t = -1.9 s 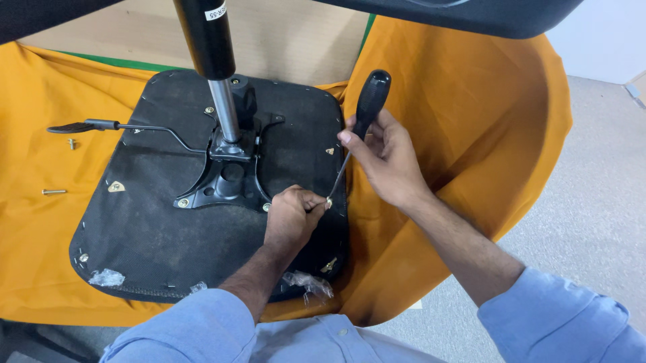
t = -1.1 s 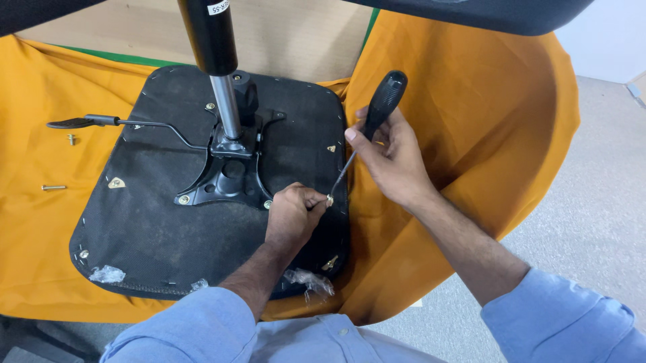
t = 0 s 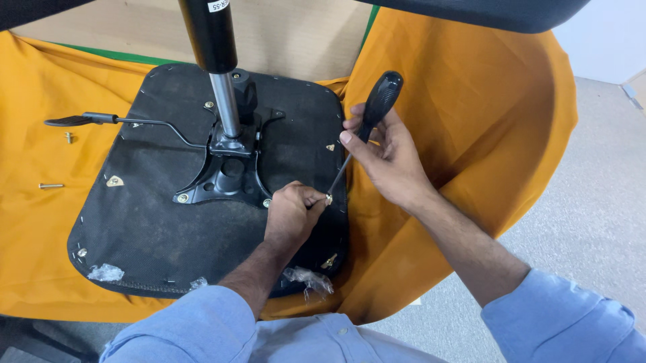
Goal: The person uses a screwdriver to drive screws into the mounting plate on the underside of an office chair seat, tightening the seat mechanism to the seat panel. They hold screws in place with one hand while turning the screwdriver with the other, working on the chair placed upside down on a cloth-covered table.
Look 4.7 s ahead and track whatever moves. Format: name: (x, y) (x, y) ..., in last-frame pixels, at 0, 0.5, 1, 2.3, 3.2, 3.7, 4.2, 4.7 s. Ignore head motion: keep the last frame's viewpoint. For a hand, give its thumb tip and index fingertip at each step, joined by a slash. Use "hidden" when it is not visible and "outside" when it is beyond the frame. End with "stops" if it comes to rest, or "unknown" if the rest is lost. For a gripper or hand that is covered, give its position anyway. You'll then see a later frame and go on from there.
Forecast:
left hand: (325, 202)/(325, 200) (324, 202)/(324, 200) (325, 203)/(324, 200) (329, 217)/(320, 188) (338, 223)/(318, 179) stops

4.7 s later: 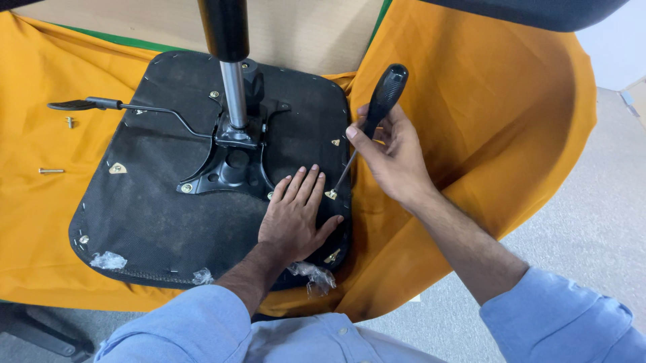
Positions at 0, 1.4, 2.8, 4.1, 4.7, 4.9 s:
right hand: (353, 134)/(362, 115) (356, 136)/(362, 119) (350, 133)/(359, 116) (349, 130)/(355, 114) (355, 120)/(357, 109) (357, 122)/(357, 107)

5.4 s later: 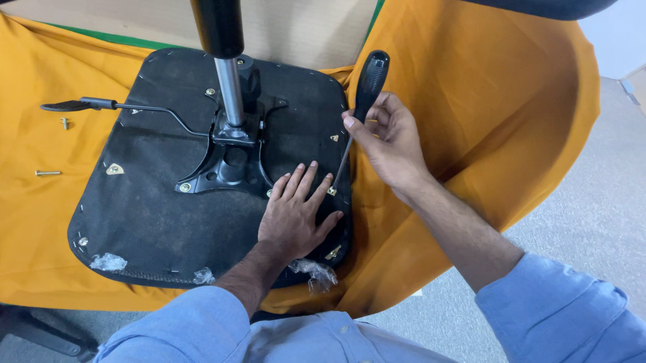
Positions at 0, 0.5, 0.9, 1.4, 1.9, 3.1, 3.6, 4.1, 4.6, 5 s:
black-handled screwdriver: (361, 110) (369, 111) (373, 116) (364, 115) (372, 115) (362, 119) (364, 115) (365, 117) (370, 118) (364, 114)
right hand: (348, 118)/(356, 106) (351, 122)/(354, 105) (354, 121)/(355, 102) (348, 121)/(359, 111) (350, 125)/(353, 105) (346, 130)/(348, 107) (350, 127)/(346, 107) (349, 130)/(353, 119) (350, 127)/(351, 104) (347, 126)/(348, 109)

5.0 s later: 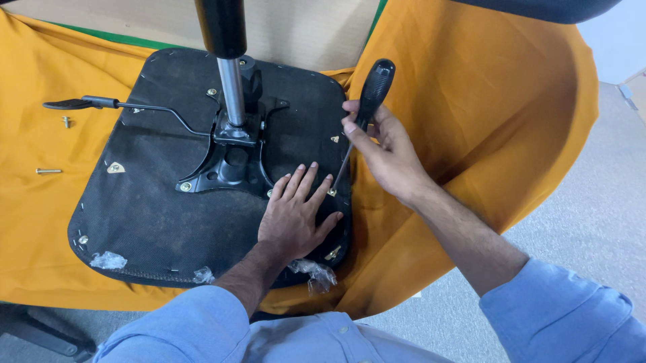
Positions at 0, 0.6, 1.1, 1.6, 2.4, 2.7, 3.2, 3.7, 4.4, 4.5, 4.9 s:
right hand: (347, 127)/(348, 111) (350, 128)/(356, 116) (349, 130)/(347, 113) (349, 131)/(356, 113) (352, 127)/(357, 110) (357, 131)/(368, 119) (356, 123)/(360, 102) (354, 126)/(361, 112) (352, 123)/(355, 110) (357, 134)/(366, 127) (352, 127)/(360, 114)

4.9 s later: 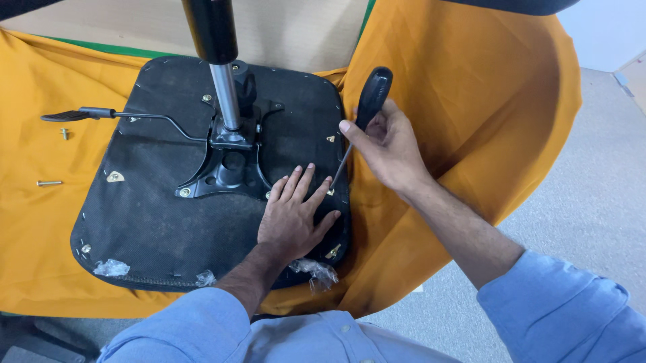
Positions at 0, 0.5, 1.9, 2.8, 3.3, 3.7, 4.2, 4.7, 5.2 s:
left hand: (337, 214)/(328, 178) (337, 215)/(327, 178) (337, 214)/(327, 177) (336, 215)/(327, 178) (336, 214)/(326, 179) (335, 215)/(326, 179) (325, 199)/(325, 189) stops
right hand: (348, 127)/(356, 114) (353, 122)/(353, 105) (345, 132)/(360, 105) (355, 127)/(357, 98) (347, 131)/(362, 112) (349, 131)/(378, 87) (361, 113)/(363, 77) (355, 118)/(359, 82) (351, 107)/(355, 77)

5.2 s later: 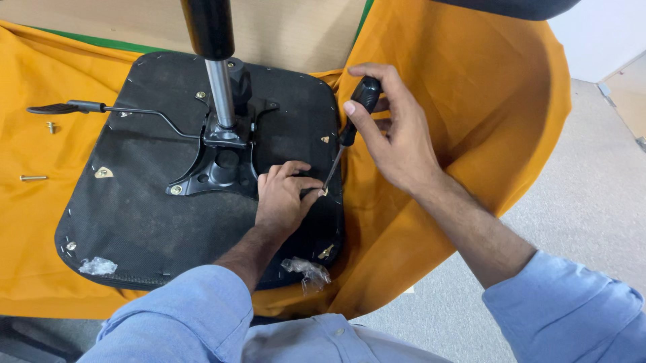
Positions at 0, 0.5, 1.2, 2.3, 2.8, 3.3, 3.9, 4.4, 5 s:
right hand: (349, 106)/(353, 76) (369, 95)/(377, 90) (356, 95)/(364, 75) (346, 121)/(358, 76) (349, 122)/(374, 83) (352, 126)/(378, 80) (356, 125)/(392, 79) (354, 129)/(388, 82) (350, 129)/(386, 74)

